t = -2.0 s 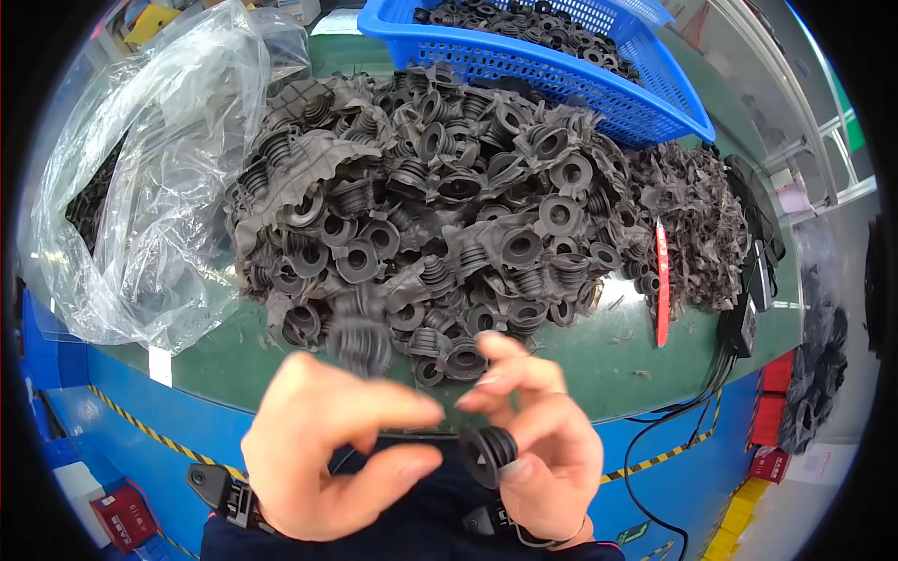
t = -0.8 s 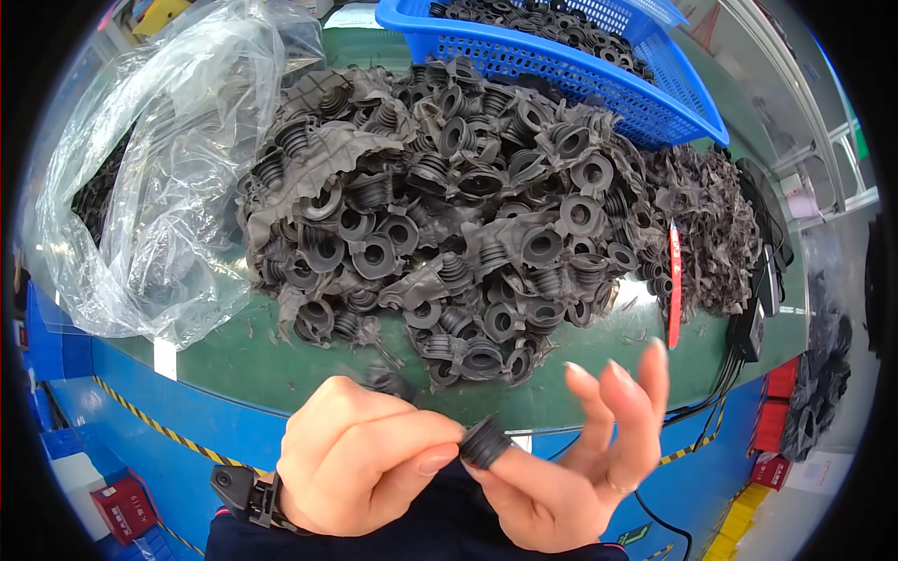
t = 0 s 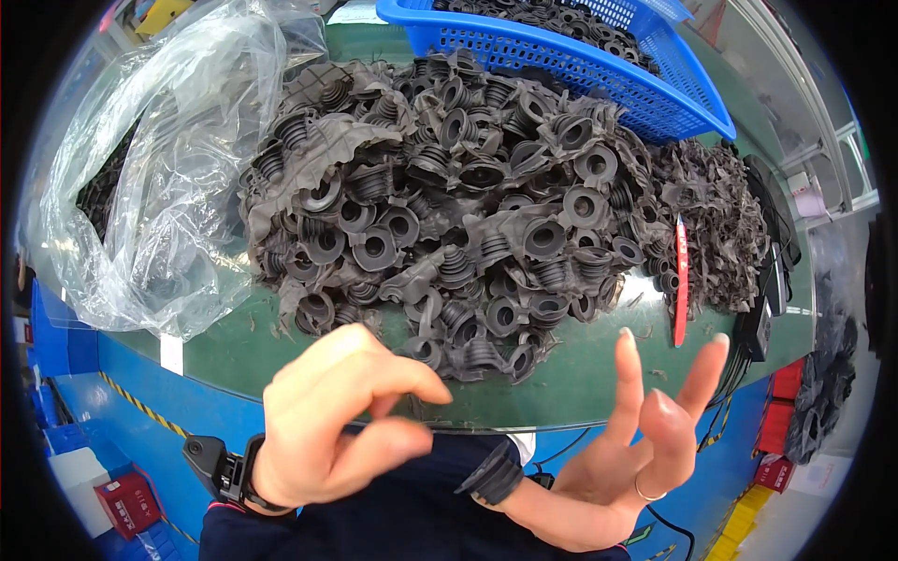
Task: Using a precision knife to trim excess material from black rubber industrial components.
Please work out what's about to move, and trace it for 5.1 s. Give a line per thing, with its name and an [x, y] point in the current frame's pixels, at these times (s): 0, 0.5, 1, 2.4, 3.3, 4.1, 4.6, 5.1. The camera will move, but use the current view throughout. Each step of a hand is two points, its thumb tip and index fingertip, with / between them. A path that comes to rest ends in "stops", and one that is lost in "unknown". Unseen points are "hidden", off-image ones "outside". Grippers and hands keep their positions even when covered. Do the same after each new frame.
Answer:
black ribbed rubber grommet: [492, 473] [482, 449] [503, 448] [498, 461] [435, 435] [449, 495] [461, 496] [477, 497]
red precision knife: [682, 282] [682, 282] [682, 282] [682, 282] [682, 282] [684, 293] [751, 267] [787, 394]
black rubber grommet with ragged flash: [400, 370] [406, 367] [438, 369] [453, 393] hidden [448, 397] [460, 407] [470, 413]
left hand: [436, 434]/[417, 407] [482, 418]/[462, 395] [495, 491]/[471, 415] [479, 476]/[489, 442] [435, 463]/[434, 418] [447, 519]/[458, 476] [465, 539]/[452, 483] [479, 544]/[463, 492]
right hand: [475, 414]/[581, 404] [489, 430]/[512, 455] [511, 423]/[516, 445] [510, 419]/[528, 422] [685, 288]/[700, 270] [687, 295]/[699, 242] [758, 259]/[758, 228] [832, 403]/[795, 334]

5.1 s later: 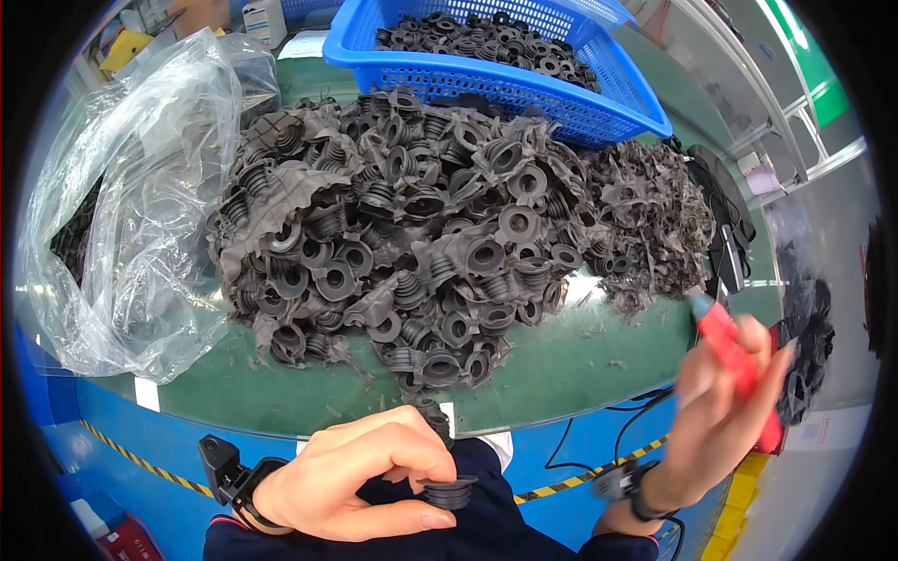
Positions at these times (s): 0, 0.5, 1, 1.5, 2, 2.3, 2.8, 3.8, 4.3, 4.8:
black ribbed rubber grommet: [449, 492] [433, 499] [436, 503] [438, 493] [393, 502] [433, 509] [427, 503] [420, 504] [423, 499] [425, 515]
red precision knife: [735, 365] [577, 467] [586, 482] [585, 483] [612, 439] [603, 498] [589, 500] [586, 504] [581, 520] [612, 434]
black rubber grommet with ragged flash: [431, 418] [419, 424] [421, 429] [420, 426] [393, 405] [446, 433] [428, 432] [414, 415] [421, 419] [423, 426]
left hand: [459, 535]/[436, 489] [437, 522]/[440, 479] [435, 523]/[444, 478] [438, 516]/[443, 471] [396, 523]/[393, 480] [421, 529]/[428, 485] [426, 523]/[431, 476] [420, 522]/[424, 473] [428, 515]/[427, 469] [429, 530]/[424, 486]
right hand: [791, 365]/[738, 309] [548, 502]/[507, 494] [508, 518]/[479, 487] [508, 507]/[483, 482] [531, 428]/[528, 403] [536, 515]/[509, 494] [502, 507]/[489, 497] [522, 512]/[493, 507] [480, 521]/[472, 506] [536, 412]/[547, 369]

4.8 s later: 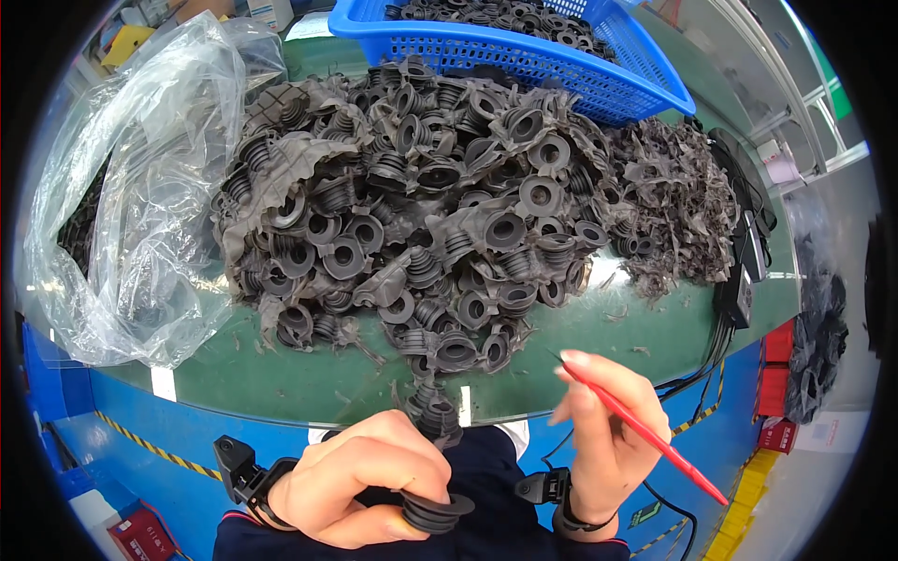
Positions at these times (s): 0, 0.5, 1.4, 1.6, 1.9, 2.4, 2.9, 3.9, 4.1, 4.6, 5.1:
black ribbed rubber grommet: [434, 512] [443, 510] [447, 495] [450, 503] [465, 533] [458, 521] [460, 514] [459, 508] [457, 503] [461, 490] [472, 483]
red precision knife: [643, 429] [625, 508] [604, 539] [613, 481] [645, 435] [621, 497] [594, 513] [629, 502] [620, 505] [574, 529] [703, 380]
left hand: [437, 527]/[434, 481] [444, 525]/[442, 475] [449, 514]/[446, 469] [454, 519]/[447, 471] outside/[451, 510] outside/[448, 498] [462, 546]/[456, 492] [461, 526]/[470, 477] [459, 523]/[468, 472] [463, 517]/[462, 470] [476, 510]/[471, 466]
right hand: [557, 400]/[570, 354] [564, 519]/[528, 505] [517, 483]/[518, 478] [525, 424]/[532, 400] [561, 421]/[565, 389] [559, 520]/[525, 505] [536, 466]/[536, 447] [552, 516]/[524, 502] [546, 520]/[517, 493] [507, 498]/[505, 485] [645, 339]/[649, 312]

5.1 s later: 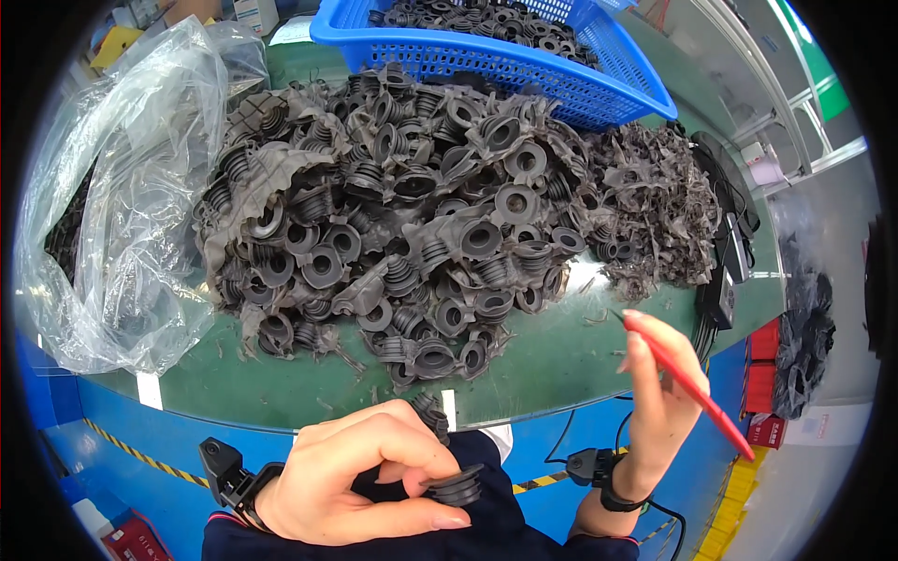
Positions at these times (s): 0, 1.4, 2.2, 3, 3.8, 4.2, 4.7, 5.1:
black ribbed rubber grommet: [455, 487] [460, 507] [470, 525] [468, 518] [470, 518] [468, 525] [460, 504] [466, 512]
red precision knife: [686, 381] [630, 508] [653, 437] [627, 509] [638, 506] [627, 521] [524, 525] [626, 498]
black rubber grommet with ragged flash: [429, 414] [426, 422] [436, 433] [430, 425] [432, 425] [437, 431] [424, 423] [430, 424]
left hand: [460, 514]/[453, 471] [469, 535]/[454, 482] [472, 551]/[456, 511] [479, 539]/[460, 492] [476, 541]/[462, 499] [473, 549]/[461, 501] [485, 534]/[469, 488] [475, 534]/[456, 493]
right hand: [627, 342]/[630, 316] [541, 526]/[522, 504] [580, 419]/[585, 388] [549, 527]/[525, 504] [557, 482]/[556, 475] [535, 538]/[525, 514] [513, 516]/[511, 519] [536, 489]/[533, 474]

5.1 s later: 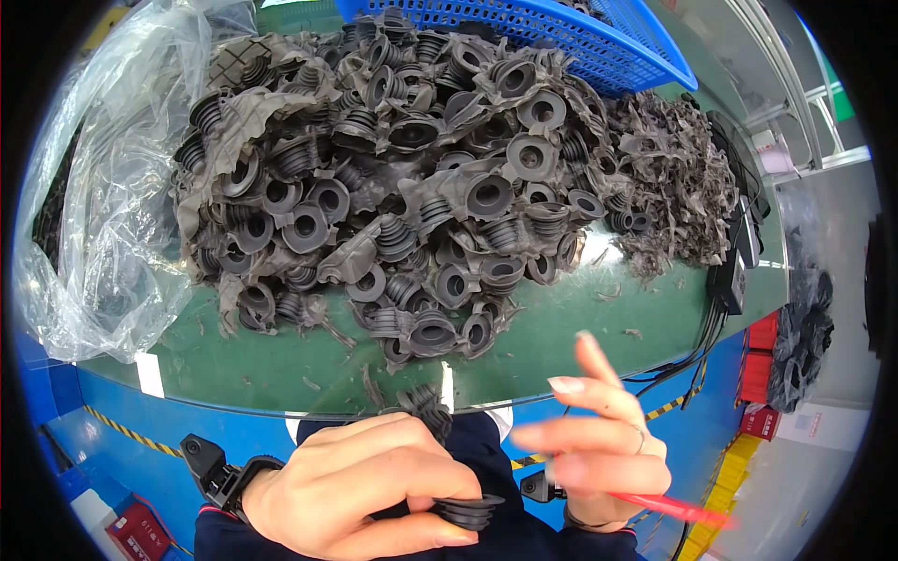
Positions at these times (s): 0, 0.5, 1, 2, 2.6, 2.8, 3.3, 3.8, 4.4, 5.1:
black ribbed rubber grommet: [466, 512] [461, 512] [451, 489] [456, 480] [517, 462] [499, 485] [473, 483] [509, 491] [515, 481] [487, 477]
red precision knife: [645, 501] [642, 509] [618, 529] [655, 495] [579, 439] [568, 446] [547, 453] [573, 455] [573, 444] [540, 437]
black rubber grommet with ragged flash: [425, 411] [423, 408] [414, 399] [405, 418] [387, 366] [374, 347] [377, 355] [380, 363] [397, 342] [400, 359]
left hand: [476, 536]/[454, 491] [474, 531]/[457, 484] [470, 521]/[450, 473] [462, 508]/[441, 477] [451, 496]/[422, 421] [454, 501]/[433, 449] [360, 341]/[361, 347] [464, 493]/[434, 430] [366, 330]/[359, 345] [485, 520]/[461, 440]
right hand: [545, 487]/[543, 472] [563, 523]/[535, 502] [518, 523]/[514, 503] [586, 508]/[588, 484] [484, 493]/[508, 417] [494, 509]/[510, 441] [483, 494]/[498, 437] [508, 512]/[507, 441] [505, 513]/[528, 449] [490, 490]/[501, 425]

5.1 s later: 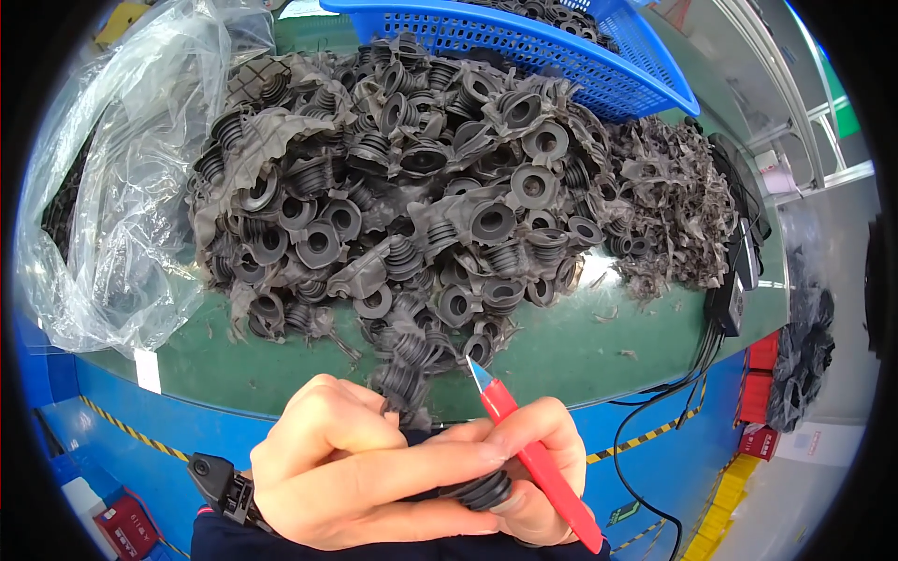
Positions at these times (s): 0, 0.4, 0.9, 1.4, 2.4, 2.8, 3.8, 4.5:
black ribbed rubber grommet: [483, 489] [484, 490] [466, 493] [424, 455] [342, 358] hidden hidden hidden
red precision knife: [535, 454] [544, 456] [648, 399] [644, 255] [644, 277] stops
black rubber grommet with ragged flash: [406, 376] [402, 388] [419, 392] [422, 400] [427, 413] [470, 437] [456, 397] [446, 442]
left hand: [479, 531]/[460, 454] [473, 517]/[460, 453] [456, 558]/[421, 459] [424, 473]/[417, 417] [270, 371]/[309, 317] [352, 425]/[377, 369] [395, 394]/[408, 392] [421, 502]/[403, 397]
right hand: [485, 502]/[498, 441] [492, 507]/[506, 444] [596, 365]/[606, 325] [659, 243]/[643, 213] [448, 410]/[443, 350] [474, 433]/[505, 297] [446, 408]/[485, 334] [465, 477]/[478, 301]

